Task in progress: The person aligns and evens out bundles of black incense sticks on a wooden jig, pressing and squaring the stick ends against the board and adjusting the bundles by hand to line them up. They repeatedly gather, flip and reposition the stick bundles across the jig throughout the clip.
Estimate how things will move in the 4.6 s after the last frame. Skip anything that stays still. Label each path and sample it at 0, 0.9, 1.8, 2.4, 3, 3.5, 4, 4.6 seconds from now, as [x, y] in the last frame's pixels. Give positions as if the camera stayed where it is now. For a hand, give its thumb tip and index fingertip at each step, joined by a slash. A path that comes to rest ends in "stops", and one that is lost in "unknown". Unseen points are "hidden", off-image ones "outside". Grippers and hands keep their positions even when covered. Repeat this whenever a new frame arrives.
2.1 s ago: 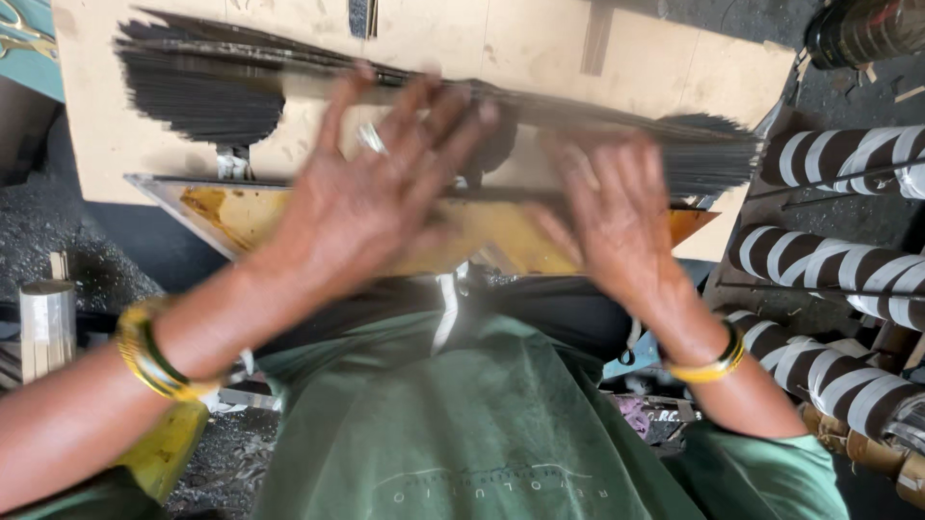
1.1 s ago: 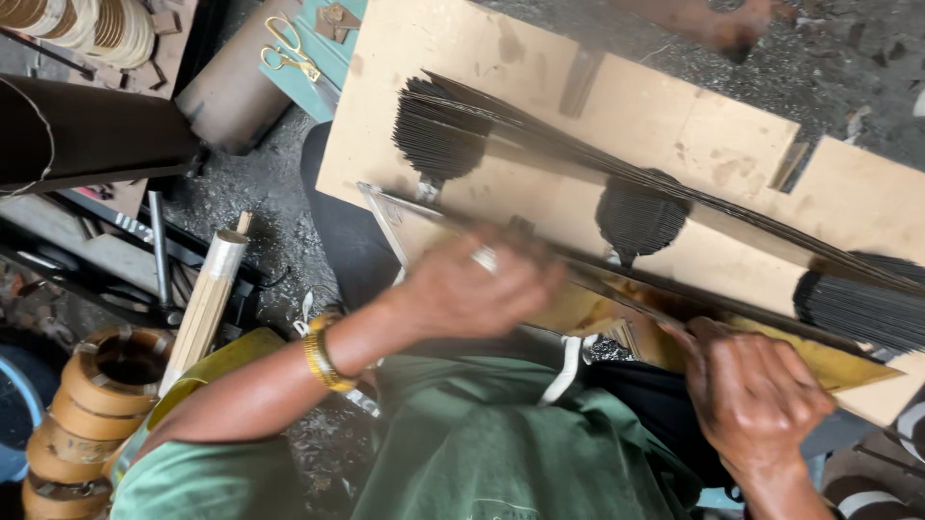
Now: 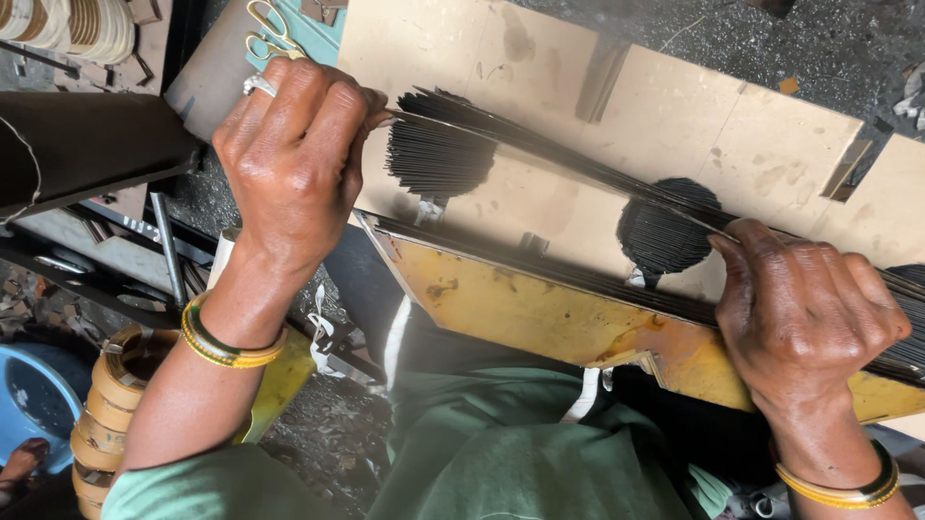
left hand: [373, 113]/[355, 117] [365, 121]/[351, 118] [355, 115]/[336, 120] [338, 128]/[332, 128] [349, 145]/[353, 137] [362, 149]/[365, 136] [361, 145]/[365, 129] [368, 151]/[369, 135]
right hand: [736, 238]/[743, 241] [717, 224]/[727, 226] [723, 226]/[728, 223] [747, 241]/[769, 256] [768, 242]/[788, 243] [777, 235]/[798, 244] [784, 244]/[794, 249] [779, 242]/[791, 242]

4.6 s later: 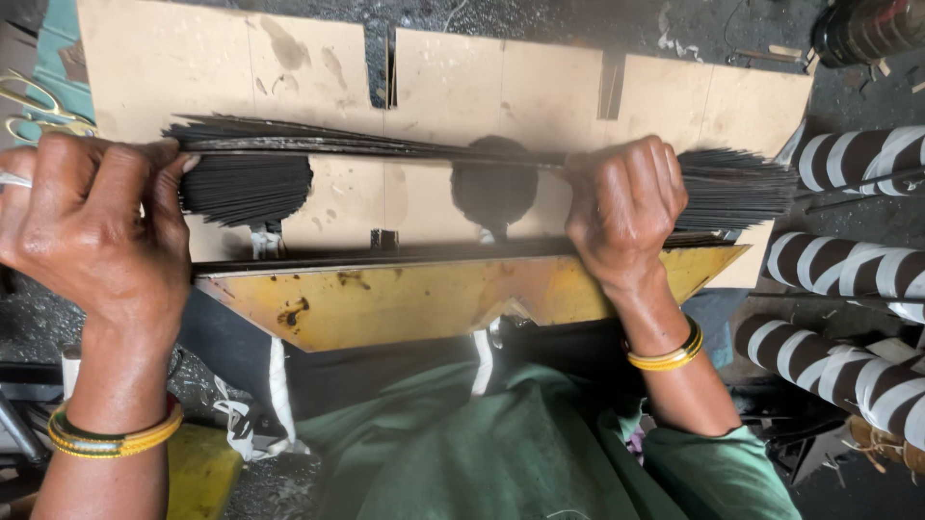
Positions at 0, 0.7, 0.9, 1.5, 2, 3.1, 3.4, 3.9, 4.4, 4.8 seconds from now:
thin yellowish trapezoid metal sheet: [491, 285] [491, 285] [491, 285] [491, 285] [491, 285] [487, 282] [489, 301] [528, 253] [547, 180] [543, 233]
left hand: [173, 199]/[163, 181] [179, 194]/[165, 186] [223, 175]/[180, 117] [359, 173]/[390, 54] [383, 177]/[411, 54] [478, 319]/[476, 241] [466, 331]/[469, 258] [448, 259]/[476, 239] [470, 175]/[533, 151] [490, 205]/[577, 186]
right hand: [581, 164]/[585, 161] [573, 158]/[580, 152] [566, 165]/[598, 131] [597, 172]/[586, 125] [607, 176]/[598, 131] [537, 316]/[555, 244] [528, 306]/[564, 274] [777, 273]/[759, 251] [825, 193]/[821, 176] [838, 192]/[831, 174]

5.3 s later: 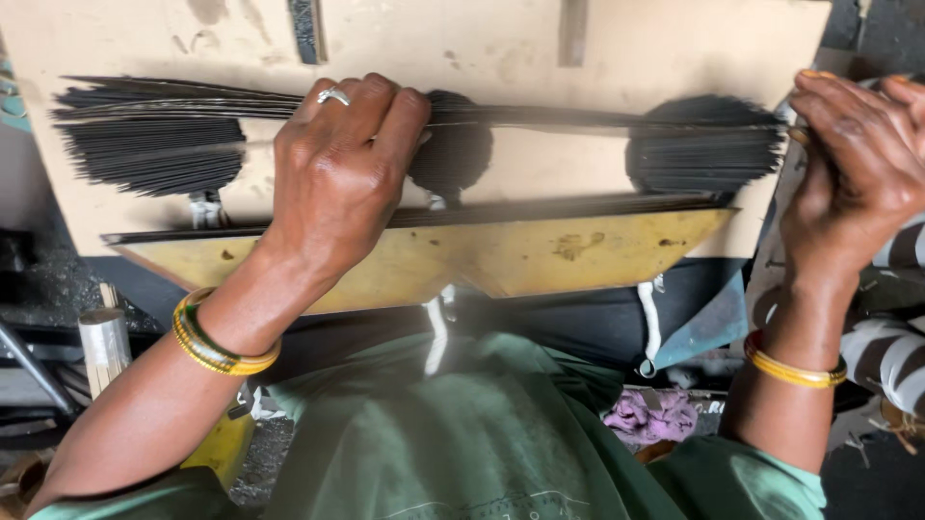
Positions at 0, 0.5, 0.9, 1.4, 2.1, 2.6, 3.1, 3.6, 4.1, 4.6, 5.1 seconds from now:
thin yellowish trapezoid metal sheet: [455, 124] [443, 127] [445, 126] [446, 126] [438, 115] [435, 114] [435, 114] hidden hidden hidden hidden
left hand: [404, 130]/[408, 123] [393, 132]/[380, 136] [398, 137]/[384, 140] [400, 135]/[385, 142] [389, 129]/[370, 88] [356, 126]/[336, 21] [344, 124]/[333, 7] [356, 109]/outside [418, 246]/[414, 130] [440, 290]/[428, 205] [444, 284]/[454, 259]
right hand: [816, 152]/[797, 123] [794, 158]/[773, 134] [798, 152]/[773, 130] [799, 152]/[770, 130] [737, 155]/[772, 92] [590, 131]/[572, 77] [569, 129]/[544, 82] [562, 128]/[541, 66] [538, 220]/[554, 144] [501, 282]/[521, 206] [521, 271]/[558, 242]

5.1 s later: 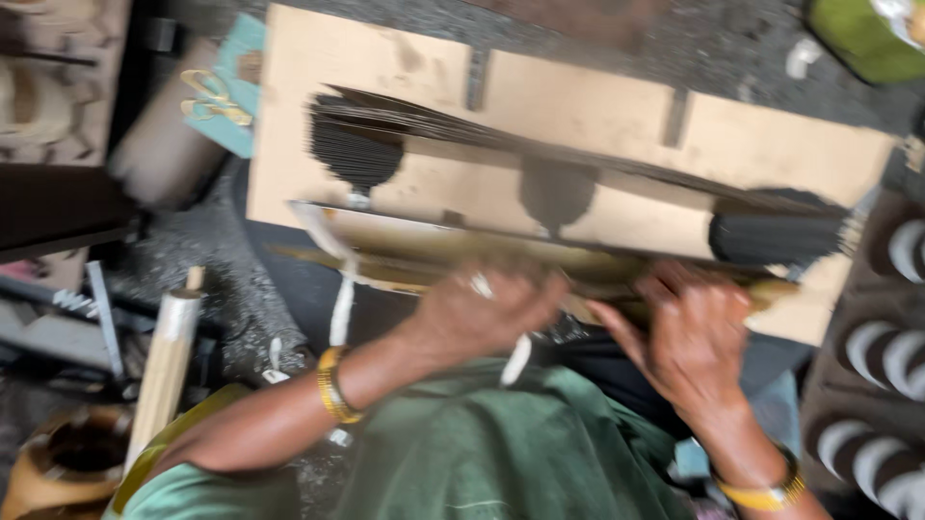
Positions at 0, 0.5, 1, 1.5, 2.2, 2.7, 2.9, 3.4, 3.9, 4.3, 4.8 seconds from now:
thin yellowish trapezoid metal sheet: [556, 285] [552, 238] [543, 168] [546, 161] [543, 159] [545, 163] [545, 163] [544, 163] [544, 161] stops
left hand: [537, 297]/[558, 271] [329, 199]/[329, 183] [290, 129]/[278, 120] [287, 122]/[263, 124] [272, 120]/[274, 122] [268, 123]/[270, 121] [262, 128]/[271, 119] [255, 133]/[269, 118] [259, 128]/[266, 117] [254, 122]/[266, 114] [262, 112]/[263, 111]
right hand: [601, 303]/[642, 279] [648, 276]/[641, 259] [614, 211]/[618, 195] [590, 195]/[600, 177] [600, 194]/[614, 174] [595, 195]/[600, 173] [599, 192]/[599, 172] [603, 191]/[601, 174] [595, 186]/[599, 168] stops

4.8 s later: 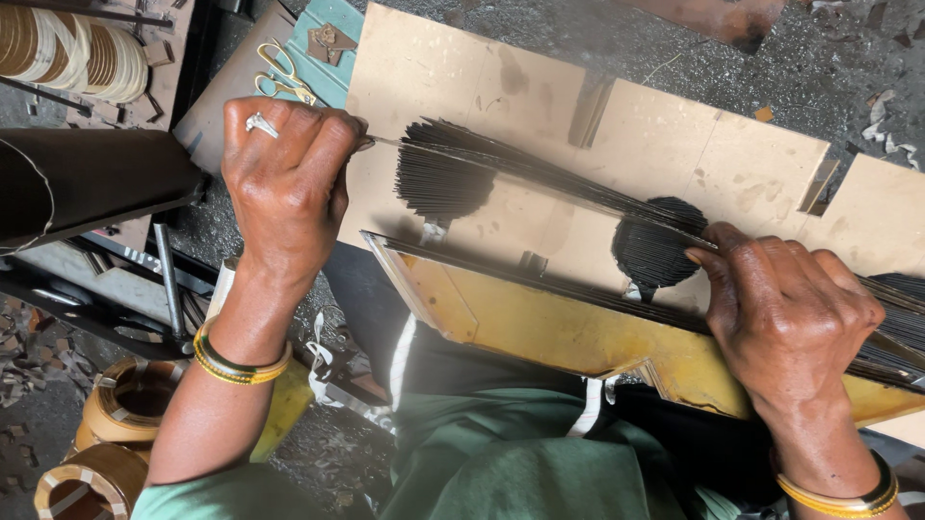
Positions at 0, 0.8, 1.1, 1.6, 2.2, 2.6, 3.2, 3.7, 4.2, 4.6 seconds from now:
thin yellowish trapezoid metal sheet: [662, 228] [662, 232] [654, 228] [649, 222] [646, 232] [636, 228] [641, 232] [669, 236] [669, 231] [665, 228]
left hand: [347, 137]/[350, 140] [349, 141]/[348, 129] [376, 139]/[359, 145] [393, 157]/[386, 171] [395, 162]/[388, 174] [400, 163]/[391, 174] [400, 158]/[391, 165] [414, 159]/[402, 141] [400, 178]/[387, 169] [408, 186]/[397, 173]
right hand: [700, 251]/[720, 236] [707, 252]/[724, 242] [708, 273]/[736, 259] [699, 263]/[726, 244] [704, 258]/[719, 248] [697, 253]/[708, 242] [703, 254]/[704, 236] [698, 255]/[723, 234] [754, 253]/[773, 255] [751, 249]/[768, 253]

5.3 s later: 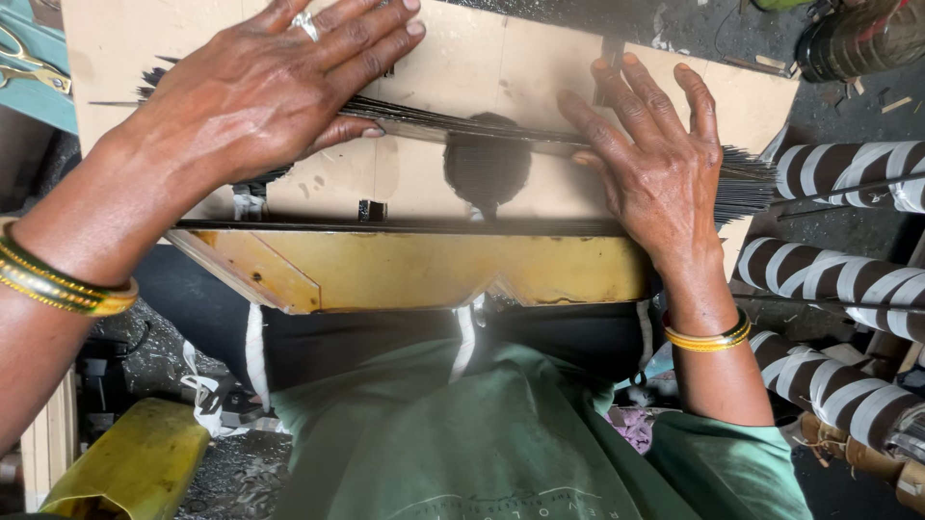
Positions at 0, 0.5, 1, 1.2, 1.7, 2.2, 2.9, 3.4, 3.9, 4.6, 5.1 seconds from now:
left hand: [369, 133]/[413, 22] [384, 137]/[423, 19] [400, 140]/[441, 21] [400, 141]/[442, 21] [403, 141]/[447, 23] [475, 203]/[496, 165] [427, 233]/[430, 175] [460, 291]/[459, 210] [461, 284]/[457, 207] [467, 296]/[462, 214] [412, 274]/[468, 251]
right hand: [580, 158]/[568, 102] [579, 158]/[569, 101] [585, 161]/[572, 106] [587, 161]/[573, 111] [565, 161]/[554, 98] [510, 260]/[523, 204] [486, 297]/[522, 221] [510, 297]/[542, 224] [505, 296]/[540, 223] [519, 289]/[547, 226] [556, 290]/[551, 253]

